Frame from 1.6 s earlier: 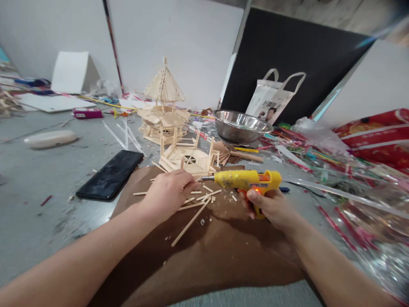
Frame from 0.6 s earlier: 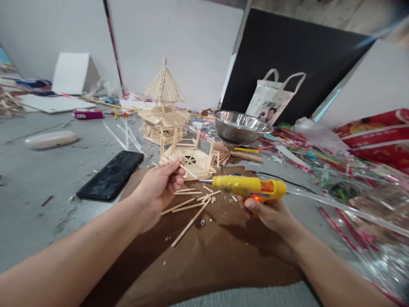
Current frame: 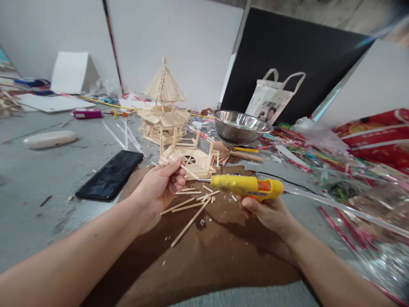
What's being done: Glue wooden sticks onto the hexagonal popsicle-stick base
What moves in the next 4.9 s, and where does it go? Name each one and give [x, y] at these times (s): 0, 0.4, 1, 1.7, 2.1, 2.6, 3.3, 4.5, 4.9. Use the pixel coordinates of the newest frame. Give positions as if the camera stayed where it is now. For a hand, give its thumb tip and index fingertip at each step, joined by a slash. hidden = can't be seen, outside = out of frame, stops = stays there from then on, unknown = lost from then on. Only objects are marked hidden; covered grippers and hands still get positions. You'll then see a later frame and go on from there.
yellow hot glue gun: [249, 186] [267, 159] [239, 154] [237, 159] stops
medium wooden stick: [188, 171] [194, 175] [201, 182] [201, 180] [195, 174] stops
left hand: [181, 161]/[183, 165] [185, 164]/[188, 166] [202, 180]/[201, 185] [202, 182]/[202, 186] [179, 172]/[185, 171] [178, 175]/[184, 173] [178, 174]/[183, 172] [181, 178]/[185, 174] [183, 178]/[184, 174]
right hand: [243, 200]/[242, 201] [261, 165]/[255, 170] [230, 150]/[239, 157] [207, 179]/[206, 180] [213, 174]/[211, 175] [210, 175]/[210, 177] [208, 174]/[208, 176] [204, 175]/[205, 176] [204, 175]/[204, 176]

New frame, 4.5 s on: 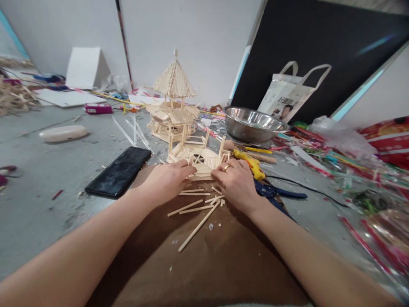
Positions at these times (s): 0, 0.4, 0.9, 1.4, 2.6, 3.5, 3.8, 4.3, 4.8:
left hand: [190, 179]/[194, 174] [192, 178]/[193, 174] [191, 179]/[186, 176] [191, 178]/[184, 182] [189, 181]/[185, 182] [190, 179]/[187, 180] [190, 177]/[184, 179] [210, 186]/[204, 178] [219, 177]/[213, 176]
right hand: [214, 176]/[215, 178] [214, 176]/[214, 177] [215, 177]/[215, 178] [216, 177]/[215, 178] [215, 176]/[215, 177] [216, 175]/[215, 178] [215, 176]/[215, 178] [215, 177]/[214, 176] [237, 171]/[232, 170]

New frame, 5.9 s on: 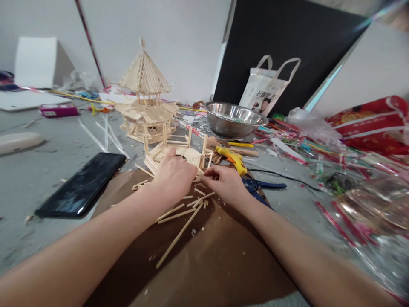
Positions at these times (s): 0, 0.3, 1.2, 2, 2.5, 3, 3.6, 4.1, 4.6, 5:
left hand: [191, 174]/[186, 181] [191, 174]/[185, 181] [190, 174]/[185, 181] [190, 174]/[185, 180] [163, 141]/[165, 140] [160, 183]/[160, 161] [169, 184]/[162, 179] stops
right hand: [204, 177]/[204, 178] [205, 179]/[204, 178] [207, 177]/[204, 172] [207, 176]/[203, 172] [214, 171]/[213, 171] [209, 180]/[205, 173] [205, 185]/[200, 170] stops

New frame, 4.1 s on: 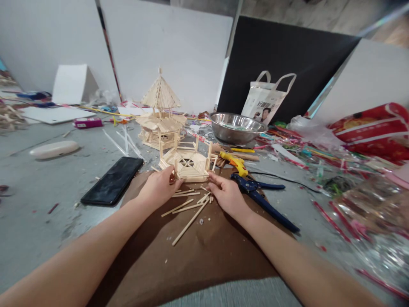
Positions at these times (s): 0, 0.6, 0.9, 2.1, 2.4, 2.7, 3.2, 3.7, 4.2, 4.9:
left hand: [181, 179]/[175, 179] [182, 179]/[175, 178] [181, 179]/[176, 178] [152, 167]/[153, 157] [161, 170]/[163, 158] [162, 169]/[161, 158] [161, 166]/[162, 151] [162, 168]/[165, 167] [166, 174]/[165, 176] [172, 176]/[175, 177]
right hand: [210, 184]/[206, 172] [210, 185]/[206, 172] [210, 185]/[206, 172] [210, 187]/[205, 183] [203, 193]/[200, 183] [203, 192]/[203, 178] [203, 190]/[203, 178] [208, 184]/[211, 173] [211, 183]/[210, 178] [211, 181]/[209, 184]

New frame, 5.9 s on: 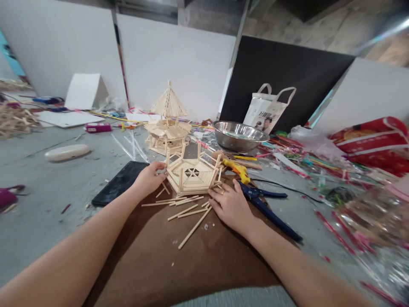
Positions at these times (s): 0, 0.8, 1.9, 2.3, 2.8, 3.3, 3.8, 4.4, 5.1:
hexagonal wooden stick base: [192, 172] [193, 171] [188, 172] [187, 172] [187, 173] [187, 168] stops
long wooden stick: [195, 227] [195, 227] [195, 227] [195, 227] [195, 227] [195, 227] [192, 228] [194, 226] [207, 210]
left hand: [164, 175]/[166, 167] [167, 179]/[174, 170] [167, 183]/[170, 180] [169, 176]/[167, 178] [189, 189]/[183, 181] [184, 180]/[177, 185] [182, 180]/[176, 184] [186, 186]/[178, 192] [204, 217]/[213, 206]
right hand: [212, 199]/[207, 191] [214, 195]/[209, 188] [212, 192]/[210, 184] [216, 190]/[212, 184] [214, 192]/[209, 185] [208, 196]/[205, 188] [205, 201]/[200, 189] [236, 179]/[245, 188] [218, 205]/[216, 203]

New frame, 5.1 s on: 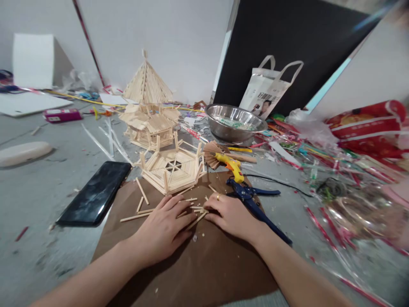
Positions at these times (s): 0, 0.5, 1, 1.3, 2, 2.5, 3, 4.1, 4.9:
yellow hot glue gun: [231, 165] [231, 165] [231, 165] [231, 165] [231, 165] [231, 165] [231, 165] [230, 164] [234, 198]
short wooden stick piece: hidden hidden [200, 210] [199, 210] [201, 222] [192, 219] [191, 211] [190, 209] [186, 200]
left hand: [190, 232]/[201, 218] [184, 220]/[192, 218] [178, 213]/[179, 214] [178, 213]/[182, 212] [179, 212]/[182, 212] [191, 221]/[186, 232] [191, 213]/[189, 221] [188, 212]/[185, 224] [182, 203]/[181, 213]
right hand: [208, 215]/[206, 211] [225, 198]/[220, 201] [211, 235]/[208, 236] [204, 215]/[201, 214] [207, 222]/[204, 223] [198, 224]/[191, 224] [197, 213]/[193, 205] [229, 165]/[234, 173] [231, 208]/[227, 210]

